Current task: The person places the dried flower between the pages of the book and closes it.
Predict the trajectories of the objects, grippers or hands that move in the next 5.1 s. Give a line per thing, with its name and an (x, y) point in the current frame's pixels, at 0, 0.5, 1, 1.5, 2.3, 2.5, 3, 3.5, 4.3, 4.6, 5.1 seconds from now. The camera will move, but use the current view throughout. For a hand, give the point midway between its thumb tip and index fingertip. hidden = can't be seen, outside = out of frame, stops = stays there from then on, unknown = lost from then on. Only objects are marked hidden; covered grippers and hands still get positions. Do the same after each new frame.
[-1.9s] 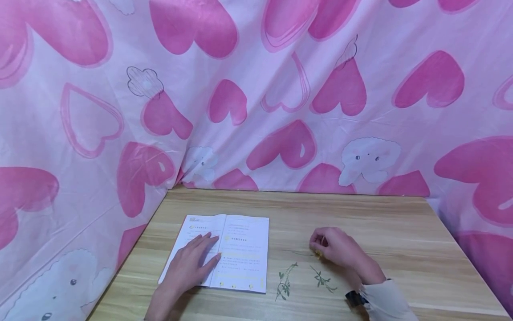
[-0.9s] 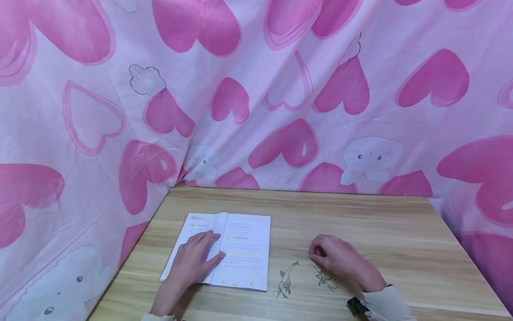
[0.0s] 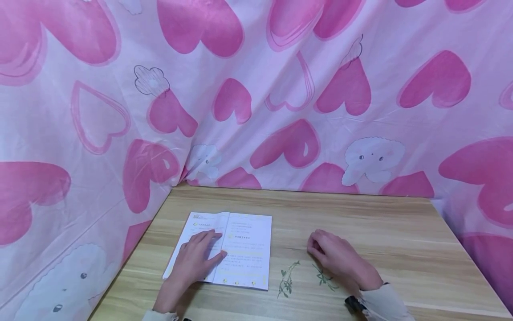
left hand: (223, 245) (223, 246) (223, 246) (223, 245) (223, 245) (223, 245) (223, 246) (249, 267) (265, 265) stops
right hand: (311, 252) (290, 242) (263, 240) (250, 241) (257, 235) (263, 228) (266, 228) (266, 228) (267, 229) (268, 226) (274, 224)

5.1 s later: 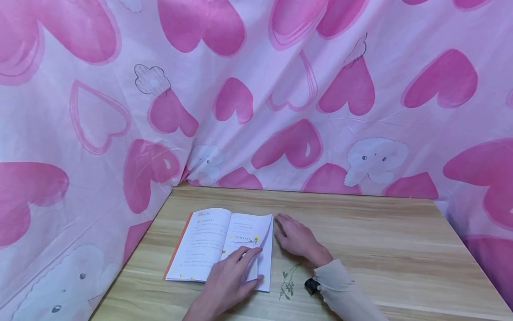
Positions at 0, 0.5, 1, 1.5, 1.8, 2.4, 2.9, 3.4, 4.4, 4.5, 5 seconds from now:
dried yellow flower: (250, 241) (244, 235) (238, 230) hidden hidden hidden hidden hidden hidden hidden hidden
left hand: (263, 266) (254, 260) (241, 258) (224, 250) (210, 244) (188, 240) (179, 246) (184, 252) (206, 246) stops

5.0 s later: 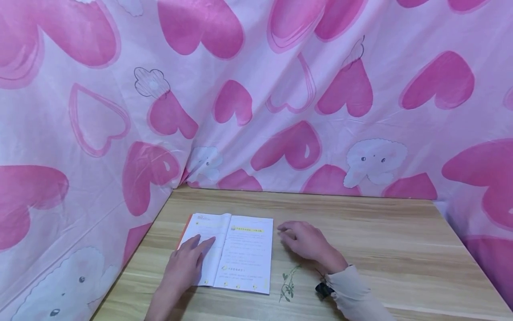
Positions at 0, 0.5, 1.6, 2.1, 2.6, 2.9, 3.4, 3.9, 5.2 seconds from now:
long dried leafy sprig: (287, 285) (287, 285) (282, 281) (282, 283) (283, 278) (284, 268) (266, 251) (252, 247) (246, 247)
right hand: (280, 235) (288, 259) (290, 280) (288, 279) (291, 276) (291, 265) (275, 249) (258, 246) (257, 238)

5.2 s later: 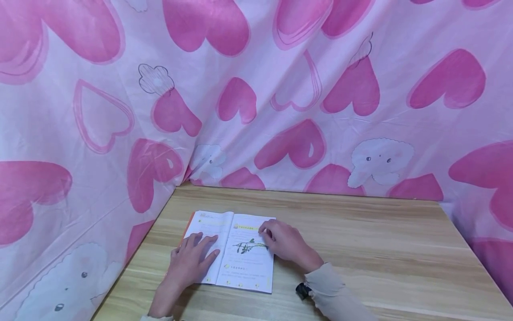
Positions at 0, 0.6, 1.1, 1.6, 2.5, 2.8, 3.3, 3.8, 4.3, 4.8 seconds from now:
long dried leafy sprig: (248, 246) (248, 246) (248, 246) (248, 246) (248, 246) (248, 246) (247, 244) (244, 242) (241, 238) (236, 234)
right hand: (260, 237) (273, 231) (272, 231) (272, 231) (273, 232) (273, 230) (278, 225) (271, 233) stops

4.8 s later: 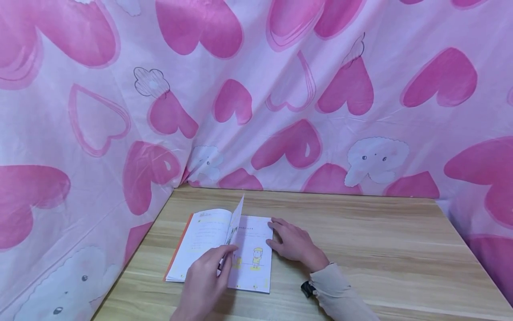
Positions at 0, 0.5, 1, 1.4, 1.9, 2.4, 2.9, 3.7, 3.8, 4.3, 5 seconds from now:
left hand: (234, 256) (211, 247) (185, 245) (177, 248) (181, 256) (185, 260) (206, 251) (219, 247) stops

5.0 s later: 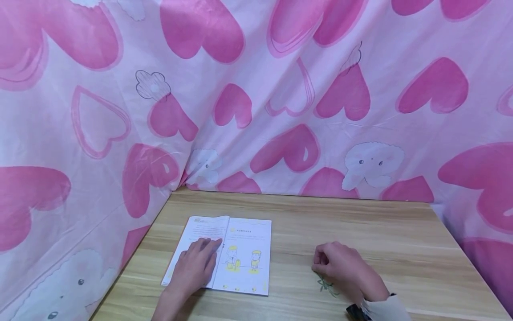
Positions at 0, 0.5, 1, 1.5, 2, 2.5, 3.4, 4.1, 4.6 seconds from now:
right hand: (316, 271) (318, 274) (320, 275) (322, 273) (320, 269) (325, 273) (324, 275) (321, 256) (296, 245)

